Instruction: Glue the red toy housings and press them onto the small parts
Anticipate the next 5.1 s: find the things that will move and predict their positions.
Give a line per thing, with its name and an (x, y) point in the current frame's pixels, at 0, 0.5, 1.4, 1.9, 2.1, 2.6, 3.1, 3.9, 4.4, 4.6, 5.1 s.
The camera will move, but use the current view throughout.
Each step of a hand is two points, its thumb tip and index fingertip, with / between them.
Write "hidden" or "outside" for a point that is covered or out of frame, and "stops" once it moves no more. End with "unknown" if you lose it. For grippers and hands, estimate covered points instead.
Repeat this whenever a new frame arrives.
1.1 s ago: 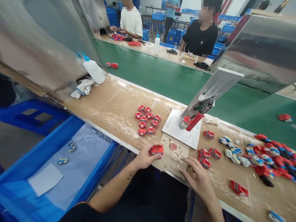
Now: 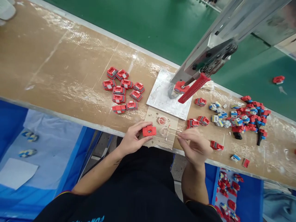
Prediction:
red toy housing with grey trim: (149, 131) (150, 139) (146, 147) (146, 147) (143, 142) (145, 140) (147, 144) (145, 142) (147, 143) stops
thin wooden glue stick: (175, 130) (163, 143) (155, 149) (157, 145) (175, 137) (171, 137) (154, 145) (166, 135) (155, 149) stops
left hand: (153, 137)/(153, 125) (155, 145)/(150, 133) (143, 130)/(151, 143) (142, 133)/(151, 143) (136, 129)/(146, 135) (154, 147)/(152, 137) (155, 150)/(155, 140) (151, 146)/(152, 137) (151, 147)/(154, 138) stops
right hand: (177, 135)/(178, 139) (170, 143)/(172, 147) (161, 149)/(162, 153) (163, 145)/(164, 150) (178, 137)/(180, 141) (174, 138)/(176, 142) (159, 146)/(162, 151) (168, 135)/(167, 140) (160, 149)/(161, 155) stops

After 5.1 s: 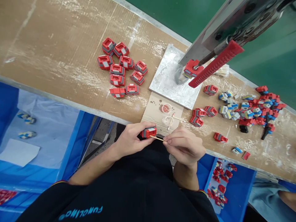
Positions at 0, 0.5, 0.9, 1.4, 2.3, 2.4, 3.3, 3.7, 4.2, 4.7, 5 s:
red toy housing with grey trim: (148, 133) (147, 131) (148, 131) (149, 132) (141, 124) (143, 125) (154, 134) (155, 137) (161, 147) (161, 156) (159, 152)
thin wooden glue stick: (157, 138) (175, 126) (176, 126) (162, 133) (178, 119) stops
small white, blue and yellow toy part: hidden hidden hidden hidden (225, 97) (225, 96) (175, 148) (159, 147) (163, 160) (163, 167) (159, 165)
left hand: (153, 136)/(157, 127) (152, 134)/(154, 126) (154, 134)/(155, 126) (154, 135)/(156, 128) (150, 129)/(144, 118) (152, 130)/(145, 118) (155, 153)/(158, 132) (163, 154)/(164, 132) (162, 171)/(172, 148) (162, 177)/(176, 159) (158, 176)/(170, 152)
right hand: (164, 140)/(165, 145) (180, 126)/(180, 131) (181, 127)/(183, 133) (166, 135)/(169, 142) (222, 101)/(223, 97) (224, 98)/(221, 93) (173, 149)/(175, 149) (162, 146)/(158, 148) (158, 171)/(169, 159) (161, 178)/(167, 152) (159, 177)/(165, 142)

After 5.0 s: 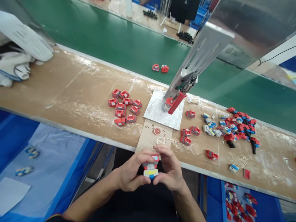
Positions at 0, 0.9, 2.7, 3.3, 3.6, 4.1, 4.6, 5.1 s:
red toy housing with grey trim: (151, 163) (125, 127) (170, 99) (169, 101) stops
red toy housing with grey trim: (156, 67) (156, 67) hidden (234, 83) (228, 71) (195, 121) (181, 143) (168, 166)
small white, blue and yellow toy part: (151, 173) (120, 132) (172, 103) (168, 105) hidden hidden hidden (168, 106)
red press lever: (177, 103) (198, 104) (202, 55) (243, 20) (240, 20) (186, 103) (178, 101) (177, 103)
left hand: (150, 184)/(157, 161) (116, 127)/(124, 123) (171, 105)/(169, 99) (169, 107)/(170, 101) (169, 107)/(172, 100) (169, 107)/(173, 101) (168, 108)/(173, 102) (154, 147)/(158, 137)
right hand: (152, 186)/(154, 154) (191, 130)/(185, 106) unknown

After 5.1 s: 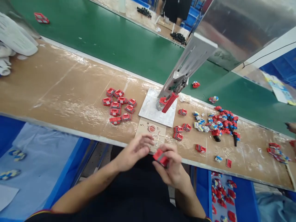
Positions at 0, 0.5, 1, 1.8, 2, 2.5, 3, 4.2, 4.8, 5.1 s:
red toy housing with grey trim: (161, 158) (141, 142) (140, 144) (142, 151) stops
thin wooden glue stick: (163, 136) (158, 140) (156, 140) (149, 153) (148, 152) (156, 150) (160, 142) (156, 141) (148, 150) (150, 150)
left hand: (148, 144)/(152, 134) (144, 146)/(143, 138) (148, 149)/(145, 141) (152, 156)/(143, 149) (152, 156)/(143, 149) (151, 155)/(141, 148) (149, 152)/(140, 147) stops
right hand: (158, 160)/(161, 154) (161, 143)/(159, 141) (155, 139)/(152, 140) (153, 150)/(153, 152) (152, 150)/(152, 151) (159, 147)/(159, 149) (161, 141)/(160, 143) (158, 139)/(157, 143) (151, 150)/(151, 152) (154, 149)/(154, 152)

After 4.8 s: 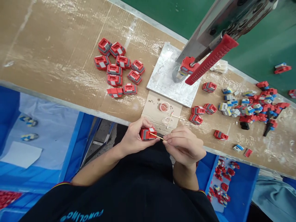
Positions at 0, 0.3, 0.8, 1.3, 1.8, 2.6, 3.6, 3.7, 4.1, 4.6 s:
red toy housing with grey trim: (148, 134) (146, 133) (147, 132) (148, 133) (145, 130) (137, 127) (163, 128) (163, 130) (154, 130) (153, 135)
thin wooden glue stick: (157, 136) (160, 136) (171, 125) (162, 135) (169, 124) (171, 125) hidden hidden hidden hidden
small white, blue and yellow toy part: hidden hidden hidden hidden hidden (219, 113) (194, 147) (174, 145) (170, 146) (158, 140)
left hand: (160, 139)/(150, 130) (159, 138)/(147, 131) (158, 136)/(147, 130) (159, 137)/(150, 131) (156, 135)/(147, 126) (148, 133)/(136, 118) (164, 146)/(164, 118) (166, 151)/(167, 120) (162, 148)/(161, 120) (165, 147)/(167, 125)
right hand: (163, 139)/(163, 143) (167, 137)/(168, 143) (174, 125)/(174, 130) (167, 136)/(168, 142) (173, 125)/(172, 127) (211, 110)/(214, 100) (199, 146)/(199, 141) (178, 147)/(177, 143) (173, 144)/(169, 145) (164, 145)/(153, 143)

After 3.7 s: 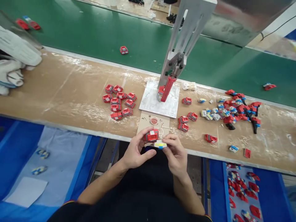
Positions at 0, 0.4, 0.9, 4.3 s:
red toy housing with grey trim: (152, 136) (146, 137) (144, 140) (149, 146)
small white, blue and yellow toy part: (160, 145) (156, 146) (148, 143) (151, 137)
left hand: (156, 152)/(154, 128) (153, 151)/(151, 130) (156, 150)/(156, 133) (149, 146)/(146, 132)
right hand: (164, 147)/(162, 143) (160, 145)/(154, 143) (152, 146)/(141, 142) (139, 155)/(149, 132)

